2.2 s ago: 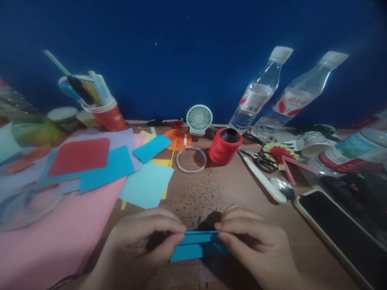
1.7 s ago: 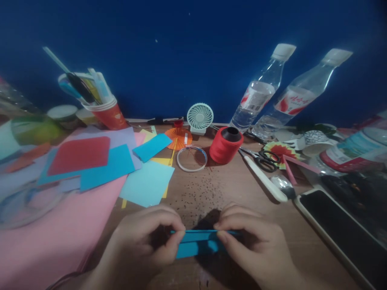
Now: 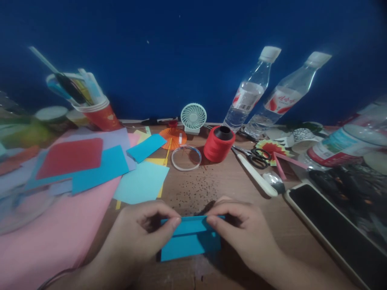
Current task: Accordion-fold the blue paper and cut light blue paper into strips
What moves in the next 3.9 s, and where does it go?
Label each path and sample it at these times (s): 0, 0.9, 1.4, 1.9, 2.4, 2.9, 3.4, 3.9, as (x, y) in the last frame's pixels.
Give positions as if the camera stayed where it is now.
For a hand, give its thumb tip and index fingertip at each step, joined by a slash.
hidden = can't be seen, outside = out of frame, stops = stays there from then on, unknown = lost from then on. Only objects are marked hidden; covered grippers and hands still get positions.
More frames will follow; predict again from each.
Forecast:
blue folded paper sheet: (191, 238) (191, 232) (193, 231) (194, 227) (193, 218) stops
left hand: (177, 218)/(179, 227) (176, 219)/(182, 219) (175, 218)/(183, 216) (174, 202)/(176, 197) (162, 194)/(172, 193) (172, 200)/(175, 194) (173, 199)/(174, 194) (173, 196)/(175, 192)
right hand: (208, 219)/(205, 224) (208, 224)/(203, 216) (210, 222)/(208, 217) (216, 203)/(210, 200) (228, 193)/(214, 189) (217, 198)/(211, 190) (218, 197)/(211, 188) (220, 199)/(213, 194)

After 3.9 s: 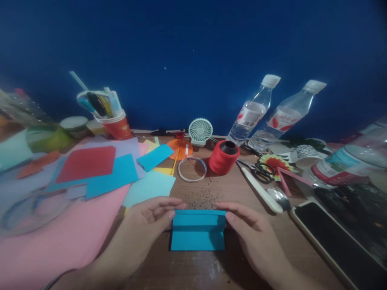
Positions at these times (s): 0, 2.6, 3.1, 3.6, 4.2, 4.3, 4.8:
blue folded paper sheet: (198, 230) (209, 217) (207, 228) (218, 260) (201, 272) (189, 270) (177, 264)
right hand: (226, 212)/(218, 207) (218, 233)/(207, 232) (217, 240)/(203, 228) (222, 243)/(205, 228) (201, 241)/(206, 233) (194, 232)/(202, 229) (190, 228)/(192, 235)

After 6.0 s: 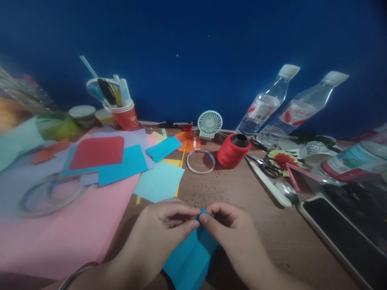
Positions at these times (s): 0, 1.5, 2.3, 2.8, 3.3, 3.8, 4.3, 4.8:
blue folded paper sheet: (191, 256) (187, 258) (192, 258) (190, 258) (189, 259) (189, 262) (187, 266) (189, 263)
left hand: (198, 221)/(200, 216) (200, 214)/(199, 210) (198, 221)/(200, 210) (197, 220)/(200, 213) (196, 221)/(199, 215) (195, 224)/(197, 219) (197, 228)/(198, 225) (197, 226)/(200, 221)
right hand: (199, 216)/(202, 224) (202, 219)/(204, 230) (200, 216)/(203, 220) (200, 218)/(204, 222) (200, 218)/(204, 224) (199, 223)/(199, 222) (200, 228)/(201, 232) (202, 218)/(204, 228)

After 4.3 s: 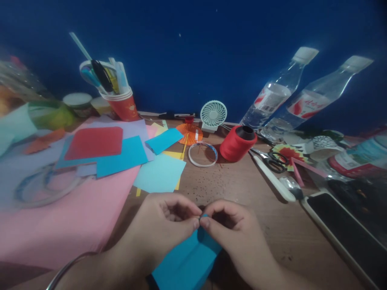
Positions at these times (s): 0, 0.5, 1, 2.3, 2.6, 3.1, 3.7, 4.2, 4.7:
blue folded paper sheet: (189, 259) (191, 255) (195, 231) (199, 221) (201, 228) (204, 218) (200, 217) (200, 224) (201, 224)
left hand: (198, 222)/(200, 218) (198, 219)/(202, 214) (195, 209)/(197, 209) (190, 202)/(186, 211) (190, 201)/(187, 209) (188, 194)/(191, 193) (184, 196)/(190, 198) (182, 200)/(195, 198) (182, 202)/(185, 210)
right hand: (202, 222)/(203, 225) (204, 212)/(206, 221) (208, 210)/(209, 212) (227, 180)/(225, 204) (214, 200)/(217, 204) (222, 188)/(227, 202) (221, 202)/(225, 213) (218, 205)/(213, 206) (217, 205)/(215, 208)

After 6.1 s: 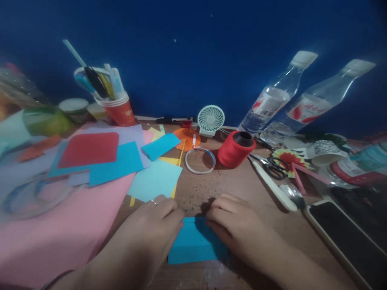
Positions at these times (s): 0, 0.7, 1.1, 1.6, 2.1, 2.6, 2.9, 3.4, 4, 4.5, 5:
blue folded paper sheet: (197, 240) (197, 240) (200, 235) (192, 220) (189, 225) (195, 255) (199, 257) (198, 252) (194, 233) (192, 236) (195, 235)
left hand: (177, 219)/(180, 228) (178, 216)/(181, 224) (185, 215)/(187, 221) (179, 208)/(188, 205) (181, 190)/(179, 195) (191, 221)/(189, 202) (195, 233)/(189, 205) (195, 230)/(186, 203) (188, 217)/(178, 195) (188, 217)/(177, 195) (179, 203)/(177, 199)
right hand: (209, 218)/(208, 225) (208, 222)/(204, 221) (209, 214)/(206, 223) (212, 231)/(204, 232) (206, 259)/(201, 243) (199, 226)/(196, 230) (206, 217)/(207, 225) (221, 200)/(215, 207) (223, 200)/(216, 189) (220, 210)/(216, 198) (220, 205)/(216, 203)

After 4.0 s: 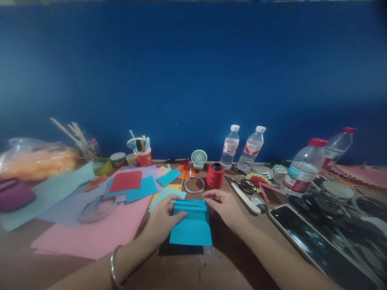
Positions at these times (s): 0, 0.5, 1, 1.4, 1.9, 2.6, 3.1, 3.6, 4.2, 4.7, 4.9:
blue folded paper sheet: (191, 223) (190, 222) (192, 223) (192, 225) (192, 241) (195, 226) (193, 223) (193, 222) (195, 221) (196, 226) (196, 226)
left hand: (187, 212)/(181, 202) (186, 207)/(181, 200) (182, 202)/(181, 202) (182, 202)/(183, 202) (190, 214)/(191, 216) (183, 202)/(183, 208) (179, 200)/(180, 195) (182, 205)/(182, 201) (183, 205)/(183, 205) (184, 205)/(184, 210) (186, 209)/(184, 210)
right hand: (205, 198)/(203, 196) (204, 205)/(203, 200) (205, 204)/(203, 204) (206, 205)/(205, 205) (195, 215)/(194, 218) (205, 201)/(209, 206) (207, 203)/(202, 202) (204, 207)/(201, 201) (205, 204)/(203, 205) (203, 210)/(202, 208) (204, 209)/(202, 210)

